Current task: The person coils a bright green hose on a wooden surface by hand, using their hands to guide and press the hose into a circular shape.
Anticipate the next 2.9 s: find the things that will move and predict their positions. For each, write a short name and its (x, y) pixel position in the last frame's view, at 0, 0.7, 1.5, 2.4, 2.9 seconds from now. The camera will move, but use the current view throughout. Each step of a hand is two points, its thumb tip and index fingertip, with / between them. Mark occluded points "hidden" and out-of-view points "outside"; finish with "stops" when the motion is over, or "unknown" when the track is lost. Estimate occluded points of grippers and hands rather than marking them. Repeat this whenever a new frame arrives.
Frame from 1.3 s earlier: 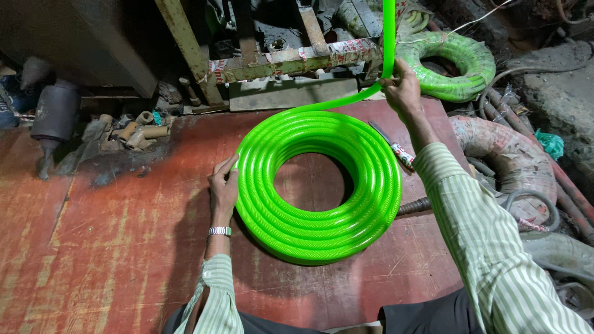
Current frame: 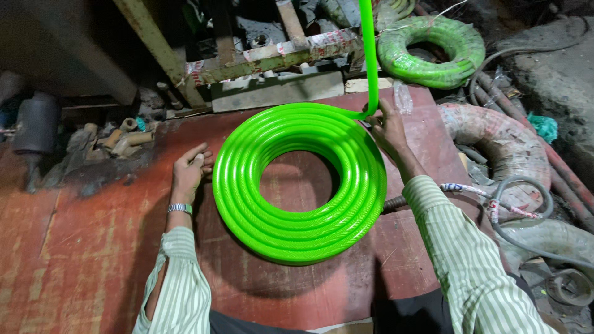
left hand: (201, 156)/(206, 145) (221, 158)/(226, 144) (219, 173)/(218, 159) (226, 150)/(236, 136) (226, 186)/(227, 172)
right hand: (365, 117)/(366, 103) (367, 128)/(370, 115) (373, 135)/(376, 128) (373, 137)/(375, 131) (404, 139)/(401, 133)

